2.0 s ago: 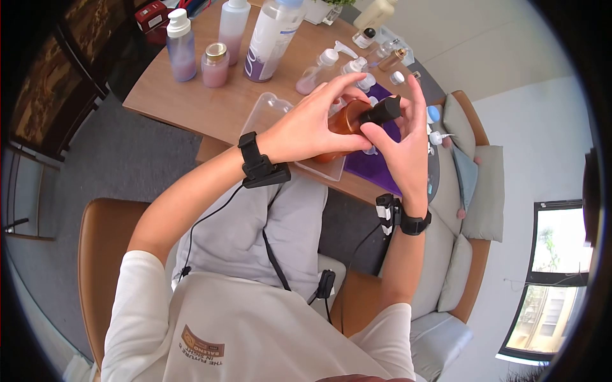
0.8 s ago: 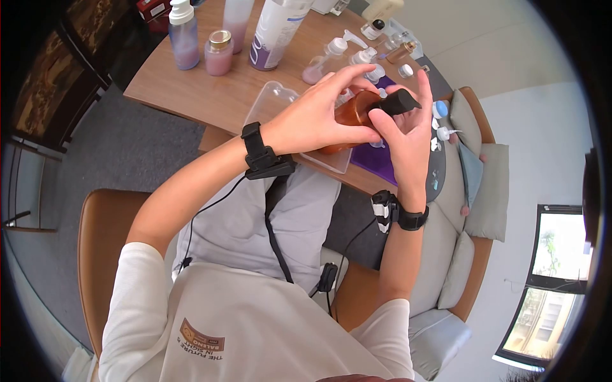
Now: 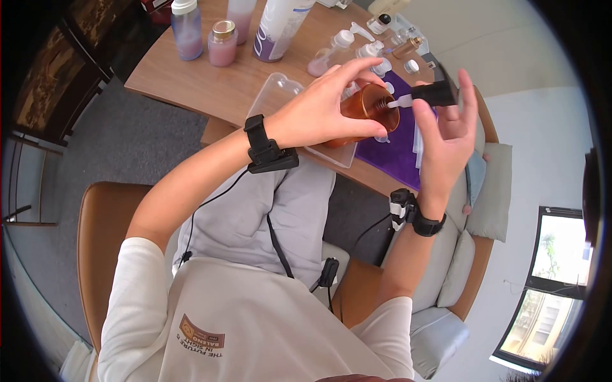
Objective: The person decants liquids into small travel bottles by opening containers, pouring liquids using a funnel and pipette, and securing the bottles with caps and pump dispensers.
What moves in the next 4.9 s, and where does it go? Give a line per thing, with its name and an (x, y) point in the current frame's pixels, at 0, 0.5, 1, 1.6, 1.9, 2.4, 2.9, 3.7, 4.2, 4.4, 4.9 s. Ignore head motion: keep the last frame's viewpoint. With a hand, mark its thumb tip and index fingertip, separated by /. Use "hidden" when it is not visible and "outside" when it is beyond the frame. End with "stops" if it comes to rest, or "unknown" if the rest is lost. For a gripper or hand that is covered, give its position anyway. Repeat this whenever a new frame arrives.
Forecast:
black pump dispenser with dip tube: (432, 95) (496, 112) (530, 145) (437, 130) (409, 144) (406, 153) stops
small clear travel bottle: (376, 74) (376, 74) (376, 74) (376, 74) (376, 74) (376, 74) (376, 74) (407, 56) (401, 85) (365, 92) (366, 94)
translucent bottle cap: (382, 66) (382, 66) (382, 66) (382, 66) (382, 66) (382, 66) (382, 66) (434, 57) (424, 69) (410, 72) (412, 79)
left hand: (378, 134)/(383, 61) (380, 136)/(383, 61) (380, 136)/(383, 63) (336, 99)/(339, 54) (306, 82)/(315, 58) (288, 74)/(296, 65) (277, 66)/(290, 63) (277, 70)/(290, 64) (352, 101)/(361, 52) (351, 113)/(350, 68) (350, 107)/(351, 71)
right hand: (413, 100)/(454, 71) (483, 110)/(512, 98) (522, 144)/(541, 135) (430, 132)/(448, 115) (414, 155)/(413, 130) (420, 154)/(408, 134) (395, 71)/(400, 58) (432, 54)/(439, 53) (425, 58)/(414, 66) (402, 81)/(402, 72) (405, 89)/(407, 72)

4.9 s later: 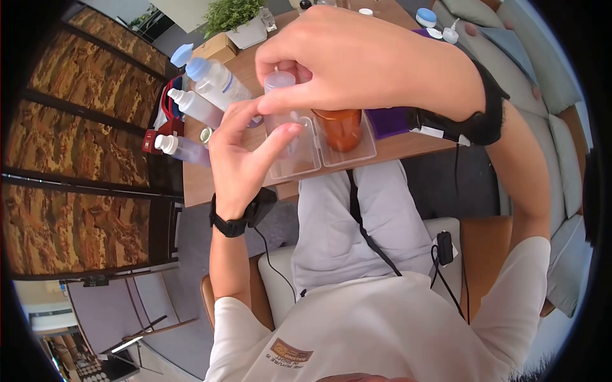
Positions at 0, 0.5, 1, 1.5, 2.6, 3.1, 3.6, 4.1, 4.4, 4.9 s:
small clear travel bottle: (282, 119) (285, 121) (289, 123) (292, 116) (289, 96) (288, 94) (290, 93) (292, 90) stops
translucent bottle cap: (279, 83) (287, 85) (291, 86) (346, 41) (395, 119) stops
left hand: (295, 131)/(276, 103) (298, 129)/(281, 105) (300, 133)/(287, 110) (304, 131)/(288, 105) (303, 112)/(291, 75) (298, 110)/(295, 71) (298, 110)/(297, 71) (299, 109)/(304, 69) (297, 108)/(302, 69) (296, 107)/(309, 66)
right hand: (281, 98)/(283, 75) (283, 98)/(285, 74) (262, 84)/(278, 68) (347, 49)/(336, 39) (394, 115)/(388, 114) stops

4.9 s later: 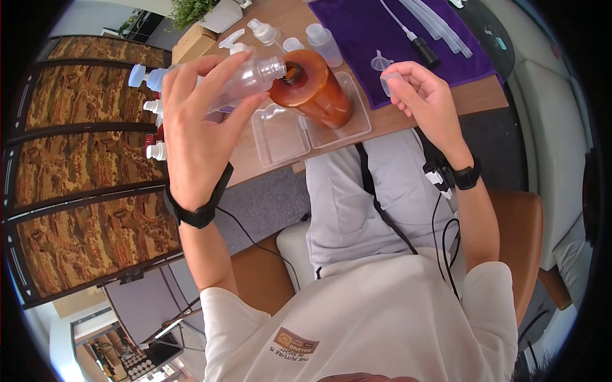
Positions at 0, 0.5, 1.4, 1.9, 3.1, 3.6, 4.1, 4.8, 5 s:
small clear travel bottle: (241, 80) (242, 79) (243, 77) (243, 77) (245, 74) (243, 69) (245, 67) (249, 99) (243, 110)
translucent bottle cap: (390, 83) (390, 83) (390, 83) (390, 84) (392, 83) (391, 84) (391, 84) (391, 76) (389, 66)
left hand: (253, 100)/(250, 53) (253, 99)/(249, 54) (249, 99)/(248, 54) (250, 98)/(249, 53) (252, 93)/(256, 48) (247, 92)/(256, 47) (240, 91)/(254, 44) (260, 114)/(237, 84) (251, 124)/(232, 102)
right hand: (387, 81)/(382, 78) (387, 82)/(381, 77) (388, 81)/(382, 76) (388, 81)/(382, 76) (390, 82)/(383, 77) (389, 83)/(383, 79) (387, 84)/(384, 82) (388, 79)/(384, 67) (384, 74)/(380, 55)

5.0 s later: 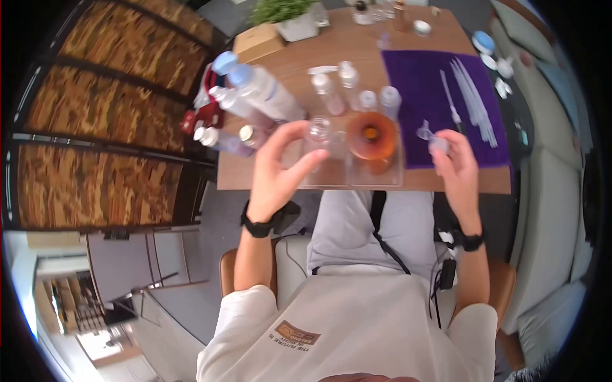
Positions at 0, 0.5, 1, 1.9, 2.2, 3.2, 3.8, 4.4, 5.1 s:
small clear travel bottle: (318, 140) (313, 159) (316, 170) (308, 169) (311, 170) (310, 107) (376, 63) (375, 82) (378, 82)
translucent bottle cap: (438, 146) (345, 138) (344, 154) (327, 155) (326, 157) (349, 63) (389, 39) (380, 70) (383, 71)
left hand: (323, 156)/(309, 128) (325, 175)/(312, 141) (317, 191)/(303, 153) (306, 191)/(295, 155) (311, 191)/(299, 156) (293, 177)/(261, 129) (293, 157)/(287, 143) (299, 159)/(293, 146) (299, 160)/(296, 146)
right hand: (432, 151)/(434, 134) (354, 155)/(332, 124) (329, 171)/(335, 147) (312, 173)/(306, 148) (317, 172)/(301, 147) (321, 96)/(309, 66) (370, 50)/(380, 34) (367, 80)/(382, 67) (430, 118)/(436, 114)

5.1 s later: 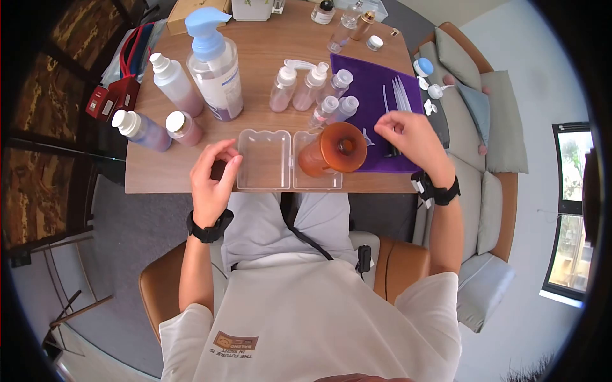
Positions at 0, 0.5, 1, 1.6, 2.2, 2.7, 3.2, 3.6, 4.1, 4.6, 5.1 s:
black pump dispenser with dip tube: (391, 149) hidden hidden (394, 140) (412, 138) (461, 165) (486, 151) (444, 142) (351, 147) (345, 145) (351, 148)
right hand: (378, 130)/(382, 126) (376, 150)/(380, 147) (383, 145)/(384, 144) (384, 144)/(403, 136) (409, 145)/(418, 138) (461, 178)/(469, 156) (489, 166)/(495, 140) (460, 157)/(459, 125) (383, 149)/(361, 126) (367, 139)/(361, 118) (386, 151)/(360, 125)

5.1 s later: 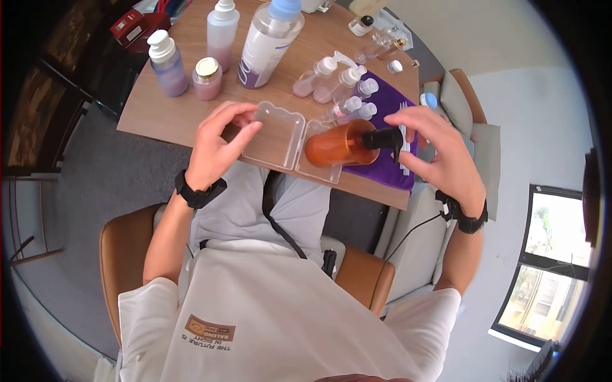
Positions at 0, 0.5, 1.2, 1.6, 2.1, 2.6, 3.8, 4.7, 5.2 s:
amber plastic bottle: (340, 144) (351, 142) (352, 143) (354, 143) (354, 144) (350, 140) (347, 143) (328, 123) (133, 130)
black pump dispenser with dip tube: (382, 139) (382, 140) (381, 136) (378, 138) (380, 139) (380, 137) (378, 137) (359, 92) (82, 95)
left hand: (257, 127)/(257, 110) (360, 173)/(370, 106) (365, 168)/(369, 103) (365, 166)/(369, 102) (361, 167)/(368, 100) (360, 167)/(370, 101) (360, 169)/(369, 103) (370, 149)/(356, 65) (136, 138)/(77, 54)
right hand: (404, 153)/(392, 125) (390, 149)/(402, 130) (391, 150)/(397, 119) (389, 142)/(395, 125) (394, 153)/(379, 102) (369, 154)/(387, 90) (365, 151)/(389, 101) (390, 161)/(399, 148) (390, 163)/(396, 150)

